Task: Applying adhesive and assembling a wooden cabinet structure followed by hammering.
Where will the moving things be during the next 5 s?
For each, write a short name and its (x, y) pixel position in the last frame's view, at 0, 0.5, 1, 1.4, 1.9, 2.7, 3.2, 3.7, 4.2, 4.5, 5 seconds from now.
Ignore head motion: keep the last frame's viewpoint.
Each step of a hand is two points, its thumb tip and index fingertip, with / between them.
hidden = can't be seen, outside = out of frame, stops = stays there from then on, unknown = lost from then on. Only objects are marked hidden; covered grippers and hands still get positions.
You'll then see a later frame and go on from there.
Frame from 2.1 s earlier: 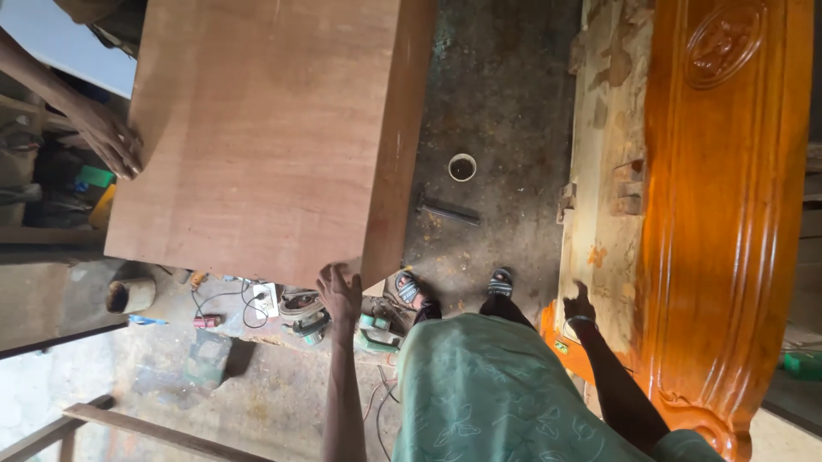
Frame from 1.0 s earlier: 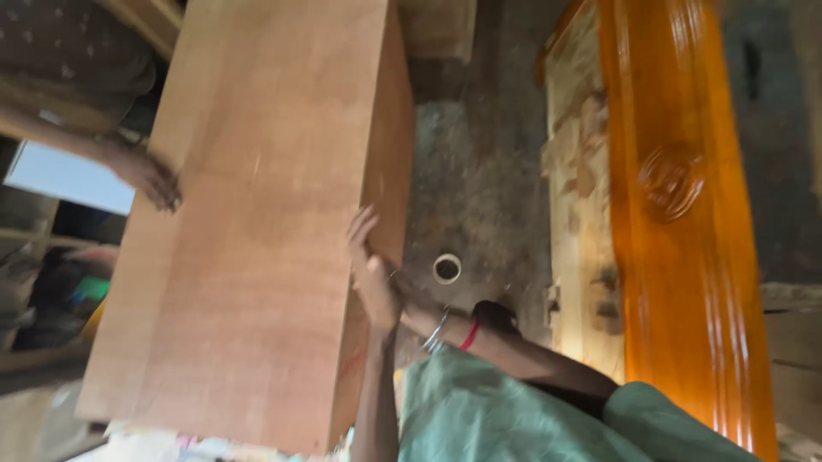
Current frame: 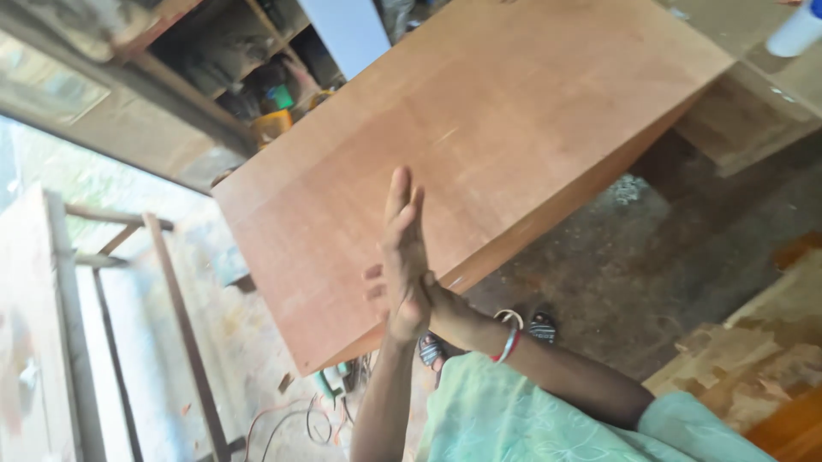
left hand: (409, 298)/(412, 205) (461, 326)/(426, 282) (461, 327)/(453, 287) (454, 321)/(448, 286) (464, 341)/(457, 306) (465, 332)/(439, 312) (463, 346)/(439, 300) (461, 336)/(453, 322) (471, 335)/(451, 320) (478, 333)/(453, 298) (494, 334)/(479, 329)
right hand: (429, 278)/(387, 266) (517, 270)/(388, 261) (498, 300)/(377, 301) (492, 300)/(374, 303) (492, 296)/(380, 271) (467, 288)/(417, 232) (468, 310)/(360, 278) (475, 291)/(371, 253) (496, 281)/(406, 215) (506, 303)/(387, 230) (537, 308)/(401, 225)

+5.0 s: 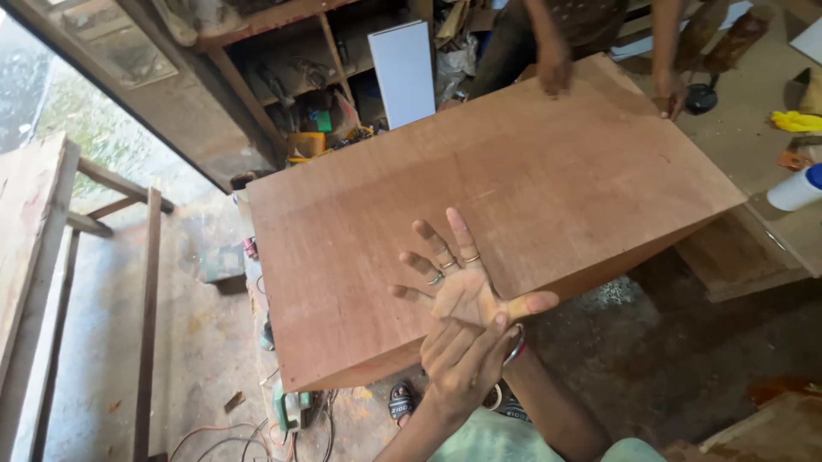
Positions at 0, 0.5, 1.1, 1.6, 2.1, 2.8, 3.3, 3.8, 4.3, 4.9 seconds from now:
left hand: (512, 324)/(502, 311) (510, 332)/(493, 296) (479, 343)/(464, 308) (379, 420)/(366, 395) outside outside (221, 361)/(229, 369) (275, 269)/(277, 265) (257, 334)/(257, 326) (278, 317)/(273, 302)
right hand: (558, 307)/(449, 211) (566, 328)/(459, 200) (505, 330)/(460, 220) (409, 401)/(409, 308) (326, 442)/(347, 395) (192, 455)/(218, 425) (230, 383)/(237, 376) (319, 361)/(322, 356) (350, 319)/(358, 304) (323, 340)/(337, 317)

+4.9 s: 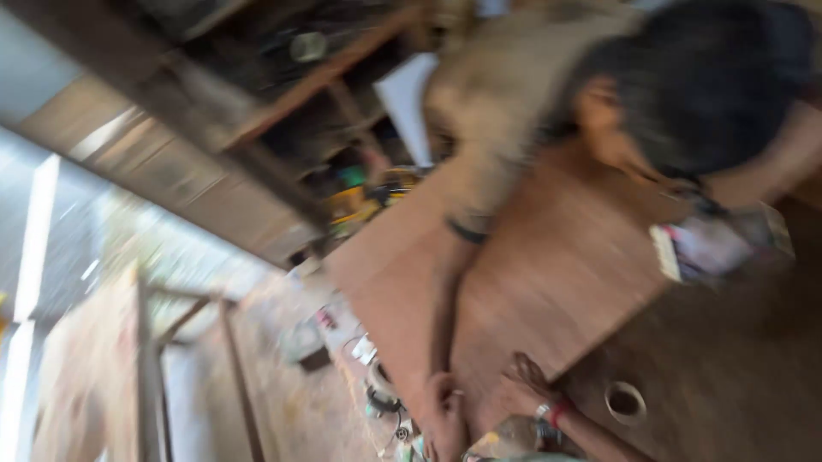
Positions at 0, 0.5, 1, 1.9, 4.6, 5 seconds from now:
yellow-green tub of nails: (624, 403) (624, 403) (624, 403) (624, 403) outside (612, 315)
left hand: (457, 395)/(444, 381) (481, 428)/(484, 424) outside/(500, 454) outside outside (543, 441)/(527, 420)
right hand: (503, 405)/(502, 374) (530, 396)/(532, 380) outside unknown

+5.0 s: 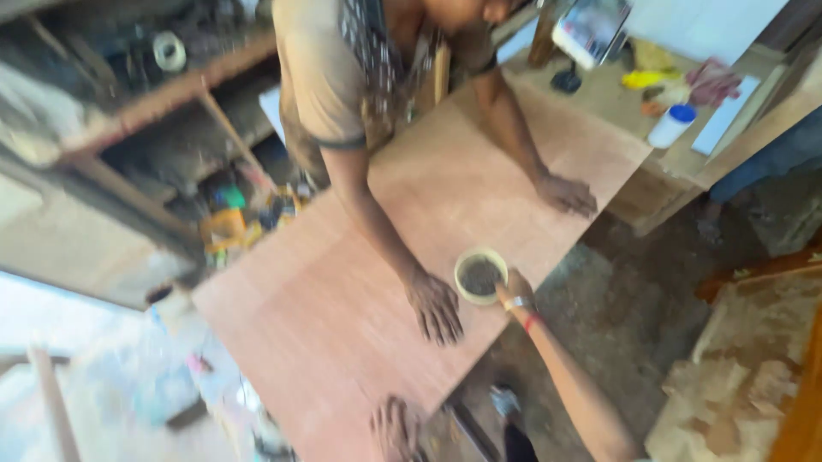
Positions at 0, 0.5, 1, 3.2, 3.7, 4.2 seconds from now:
yellow-green tub of nails: (480, 276) (490, 201) outside stops
hammer with dark handle: (469, 430) (469, 430) (469, 430) (364, 255) (428, 371) hidden
left hand: (415, 415)/(400, 397) (410, 378)/(402, 373) (425, 457)/(431, 457) unknown
right hand: (501, 279)/(503, 271) (497, 211)/(490, 197) (470, 209)/(467, 201) (417, 265)/(418, 230) (399, 312)/(407, 299) outside

